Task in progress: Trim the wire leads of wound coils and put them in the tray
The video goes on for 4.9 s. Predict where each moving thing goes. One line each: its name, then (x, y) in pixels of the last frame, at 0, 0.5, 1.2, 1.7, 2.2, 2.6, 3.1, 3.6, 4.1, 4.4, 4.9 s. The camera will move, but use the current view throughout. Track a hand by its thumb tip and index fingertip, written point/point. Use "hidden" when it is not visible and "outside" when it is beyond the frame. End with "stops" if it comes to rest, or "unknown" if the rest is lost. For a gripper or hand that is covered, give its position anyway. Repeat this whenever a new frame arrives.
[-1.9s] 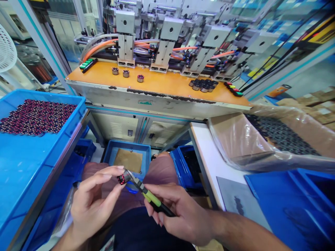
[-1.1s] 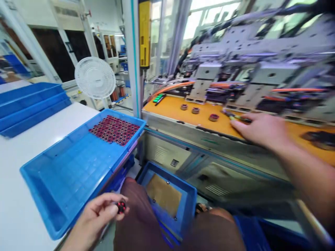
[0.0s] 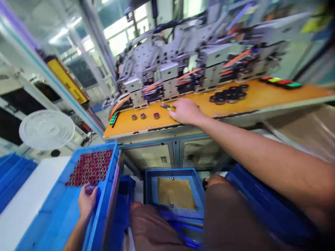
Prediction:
green and black wire cutters: (170, 107) (167, 107) (178, 110) stops
wound coil: (135, 117) (127, 118) (157, 216) (182, 234) (191, 244) outside outside outside outside outside outside
left hand: (100, 182)/(97, 183) (133, 115)/(128, 115) (163, 221)/(142, 199) (190, 245)/(162, 217) outside/(171, 228) outside/(181, 232) outside/(208, 248) outside/(207, 245) outside outside outside
right hand: (170, 111)/(174, 109) (167, 112)/(171, 109) (172, 152)/(164, 135) outside outside outside outside outside outside (210, 246)/outside outside

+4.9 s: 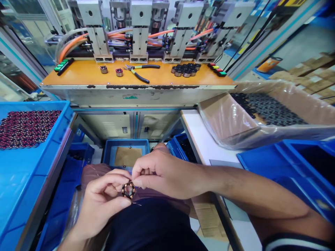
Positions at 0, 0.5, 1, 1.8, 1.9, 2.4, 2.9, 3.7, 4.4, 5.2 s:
wound coil: (128, 190) (124, 196) (122, 201) (127, 195) (127, 195) (128, 190) (125, 180) (126, 179) (132, 184) (128, 200)
left hand: (130, 200)/(128, 185) (127, 214)/(126, 184) (125, 224)/(127, 194) (129, 216)/(131, 190) (129, 215)/(131, 189) (132, 206)/(128, 175) (125, 191)/(122, 180) (125, 193)/(122, 181) (127, 189)/(135, 182) (115, 199)/(138, 183)
right hand: (135, 183)/(135, 189) (134, 193)/(137, 200) (142, 193)/(140, 186) (133, 199)/(135, 190) (135, 197)/(135, 190) (135, 187)/(134, 189) (136, 180)/(134, 185) (137, 181)/(135, 184) (138, 203)/(138, 184) (139, 196)/(137, 198)

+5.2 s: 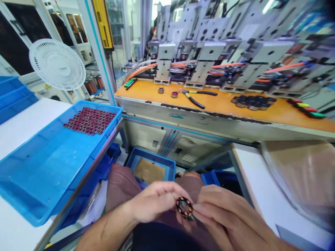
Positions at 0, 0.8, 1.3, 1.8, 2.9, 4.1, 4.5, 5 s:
green and black wire cutters: (193, 96) (193, 96) (193, 96) (193, 96) (193, 96) (193, 96) (193, 94) (192, 189)
wound coil: (184, 207) (175, 198) (169, 185) (168, 183) (170, 176) (157, 175) (142, 173) (148, 167)
left hand: (173, 200)/(189, 197) (175, 203)/(180, 199) (170, 195)/(157, 182) (167, 193)/(162, 181) (167, 184)/(172, 171) (156, 181)/(161, 178) (140, 181)/(143, 176) (145, 176)/(149, 170)
right hand: (203, 208)/(197, 210) (190, 198)/(185, 201) (182, 184)/(183, 193) (176, 194)/(181, 201) (180, 194)/(179, 184) (184, 103)/(184, 104) (186, 103)/(190, 100) (191, 197)/(181, 175)

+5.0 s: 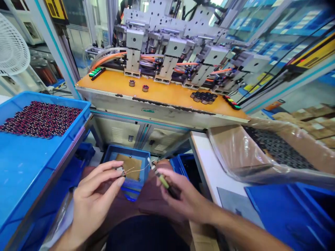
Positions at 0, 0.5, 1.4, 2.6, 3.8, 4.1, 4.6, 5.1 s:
green and black wire cutters: (165, 183) (155, 202) (162, 197) (159, 203) (160, 94) (159, 92) (160, 85) (156, 81)
wound coil: (121, 171) (129, 174) (134, 179) (134, 180) (30, 158) (45, 141) hidden hidden
wound coil: (132, 83) (132, 83) (132, 83) (132, 83) (132, 83) (132, 83) (132, 83) (130, 112)
left hand: (119, 182)/(122, 175) (127, 184)/(132, 179) (129, 188)/(129, 185) (126, 191)/(124, 182) (45, 153)/(40, 153) (53, 142)/(50, 140) (94, 88)/(87, 77) unknown
right hand: (165, 190)/(155, 171) (162, 229)/(146, 185) (166, 221)/(154, 183) (166, 228)/(149, 209) (157, 97)/(160, 93) (158, 93)/(160, 91) (156, 87)/(160, 88) (155, 85)/(158, 83)

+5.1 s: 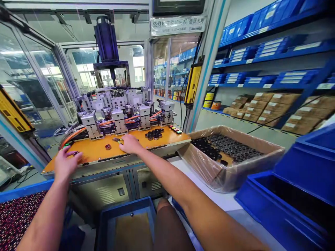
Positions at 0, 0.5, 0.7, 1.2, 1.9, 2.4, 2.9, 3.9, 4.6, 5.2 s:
green and black wire cutters: (120, 142) (127, 147) stops
wound coil: (101, 182) outside outside outside outside outside outside outside outside outside
right hand: (119, 145)/(122, 142) (112, 240)/(104, 227) outside outside outside outside outside outside outside outside

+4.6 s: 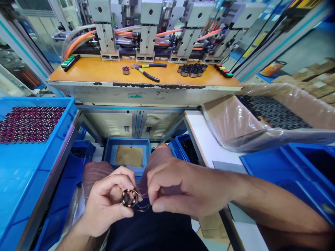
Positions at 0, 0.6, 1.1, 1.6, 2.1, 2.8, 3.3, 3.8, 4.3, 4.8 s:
wound coil: (129, 198) (132, 199) (133, 186) (131, 180) (136, 192) (132, 199) (131, 189) (125, 179) (129, 171) (127, 170)
left hand: (134, 218)/(134, 195) (132, 216)/(135, 192) (137, 203)/(134, 171) (132, 201)/(127, 190) (139, 204)/(140, 185) (126, 198)/(139, 192) (110, 195)/(127, 179) (116, 195)/(111, 180) (129, 182)/(127, 171) (128, 179)/(122, 171)
right hand: (148, 201)/(151, 205) (143, 202)/(140, 193) (141, 187)/(139, 189) (143, 177)/(142, 181) (145, 195)/(142, 199) (142, 198)/(139, 200) (139, 189)/(137, 192) (139, 171)/(139, 177) (140, 169)/(142, 176) (136, 171)/(142, 179)

